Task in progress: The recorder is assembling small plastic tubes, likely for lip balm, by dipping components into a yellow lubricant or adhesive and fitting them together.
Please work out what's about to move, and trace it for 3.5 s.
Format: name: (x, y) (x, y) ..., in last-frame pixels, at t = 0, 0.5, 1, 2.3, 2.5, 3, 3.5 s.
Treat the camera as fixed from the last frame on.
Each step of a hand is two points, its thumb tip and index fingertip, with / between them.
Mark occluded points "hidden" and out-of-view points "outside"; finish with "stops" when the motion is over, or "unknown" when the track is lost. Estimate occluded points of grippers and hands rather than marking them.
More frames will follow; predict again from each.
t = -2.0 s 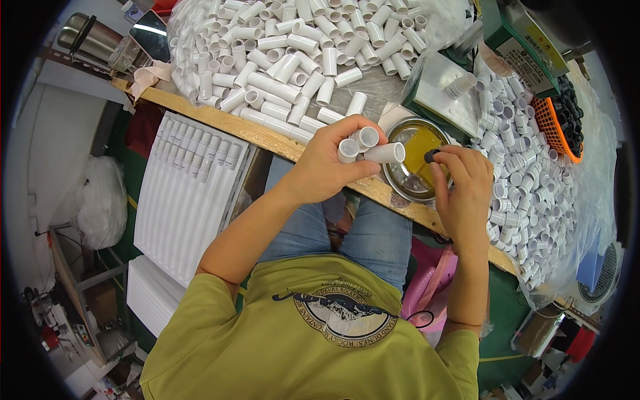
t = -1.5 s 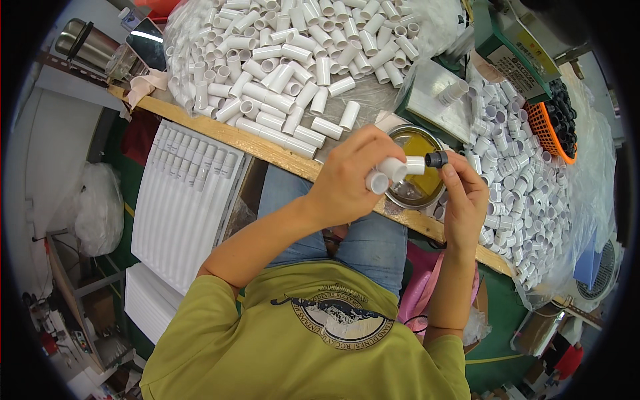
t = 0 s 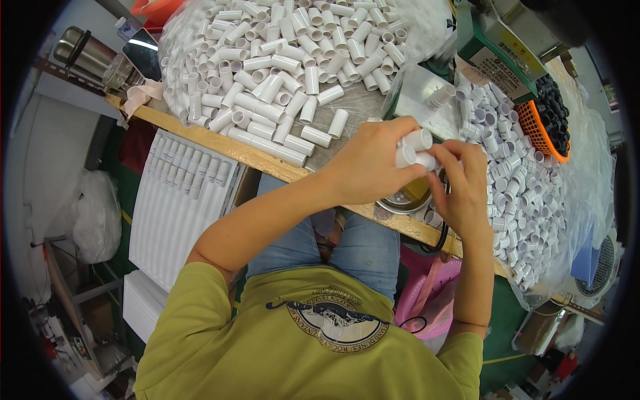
bunch of white plastic tubes: (416, 150) (417, 66) (412, 202) (147, 183) hidden hidden hidden
left hand: (422, 169)/(416, 149) (420, 87)/(411, 65) (401, 204)/(408, 187) (154, 185)/(142, 178) (162, 183)/(143, 177) (161, 189)/(150, 176) (270, 91)/(264, 78)
right hand: (436, 173)/(436, 147) (440, 112)/(449, 103) (425, 187)/(424, 178) (521, 182)/(529, 171) (517, 183)/(527, 170) (514, 188)/(524, 182) (523, 180)/(535, 167)

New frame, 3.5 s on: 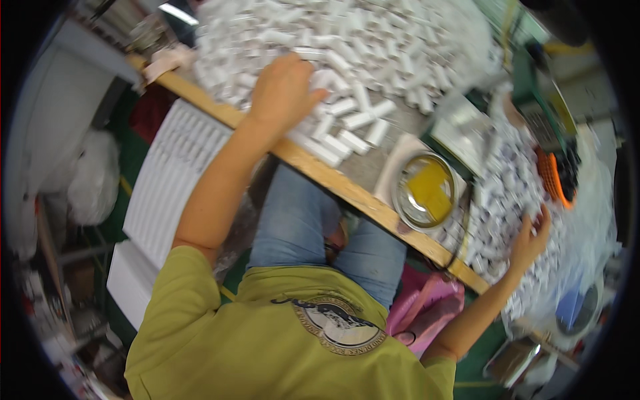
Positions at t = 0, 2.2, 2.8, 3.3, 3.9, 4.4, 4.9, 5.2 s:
white plastic tube: hidden (416, 182) (436, 183) (448, 178) (463, 104) (432, 217) (363, 98) (366, 115)
black plastic insert: hidden (439, 185) (456, 190) (460, 188) hidden hidden hidden hidden
left hand: (311, 84)/(307, 70) (412, 193)/(413, 177) (434, 191)/(438, 170) (445, 186)/(453, 169) (458, 121)/(461, 99) (425, 231)/(431, 211) (371, 122)/(376, 101) (366, 121)/(369, 106)
right hand: (529, 216)/(542, 205) (438, 199)/(442, 192) (502, 194)/(519, 190) (465, 202)/(473, 181) (467, 138)/(477, 128) (433, 221)/(436, 207) (534, 186)/(538, 182) (560, 161)/(567, 162)

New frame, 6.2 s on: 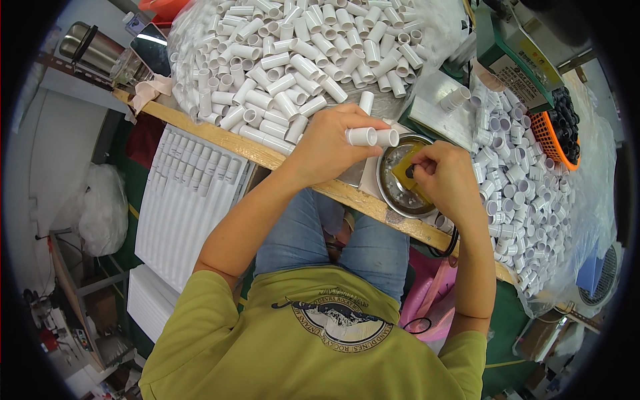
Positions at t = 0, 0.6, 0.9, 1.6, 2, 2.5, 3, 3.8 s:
white plastic tube: (361, 137) (395, 188) (399, 169) (448, 151) (431, 83) (440, 194) (348, 71) (387, 127)
white plastic tube: (386, 138) (412, 176) (425, 171) (454, 137) (447, 83) (454, 184) hidden hidden
black plastic insert: (411, 171) (430, 177) (441, 174) hidden hidden hidden hidden hidden
black plastic insert: hidden hidden hidden hidden hidden hidden (562, 130) (415, 167)
left hand: (374, 153)/(382, 129) (401, 186)/(418, 163) (415, 186)/(422, 163) (439, 149)/(452, 121) (441, 112)/(439, 85) (422, 195)/(450, 170) (357, 86)/(347, 62) (393, 141)/(399, 116)
right hand: (422, 167)/(420, 159) (441, 173)/(436, 161) (488, 147)/(492, 129) (453, 150)/(460, 134) (454, 131)/(465, 122) (443, 181)/(443, 173) (560, 123)/(565, 121) (425, 175)/(426, 169)

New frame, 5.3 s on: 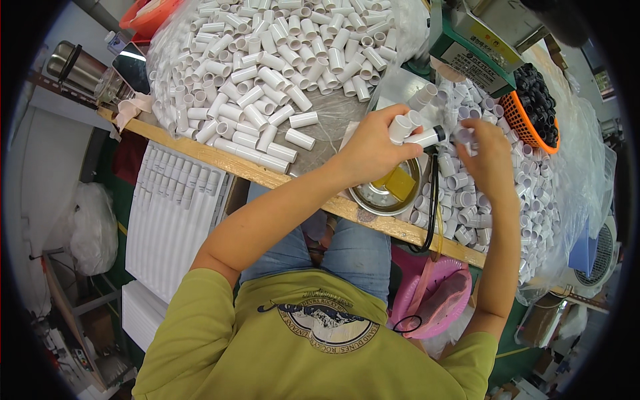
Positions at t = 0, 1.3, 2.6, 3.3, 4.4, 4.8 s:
white plastic tube: (400, 128) (391, 195) (132, 205) (153, 208) hidden hidden
white plastic tube: (422, 138) (415, 170) (144, 189) hidden hidden hidden
black plastic insert: hidden hidden hidden hidden (389, 164) (407, 163)
left hand: (418, 153)/(416, 130) (398, 195)/(401, 172) (149, 196)/(140, 194) (159, 209)/(147, 204) (311, 147)/(318, 130) (360, 172)/(369, 152)
right hand: (461, 145)/(464, 126) (411, 172)/(405, 165) (537, 109)/(529, 92) (537, 99)/(541, 90) (398, 175)/(399, 167) (413, 176)/(410, 167)

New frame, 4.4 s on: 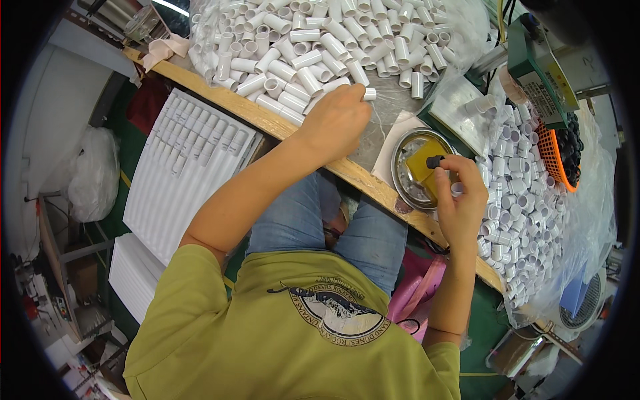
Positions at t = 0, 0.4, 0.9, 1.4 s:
white plastic tube: hidden (412, 153) (430, 153) (436, 185)
black plastic insert: (434, 162) (455, 165) (456, 166) (449, 205)
left hand: (358, 127)/(369, 111) (411, 163)/(424, 145) (423, 160)/(422, 141) (434, 196)/(435, 175)
right hand: (440, 174)/(443, 167) (459, 179)/(457, 169) (456, 178)/(455, 171) (424, 209)/(449, 161)

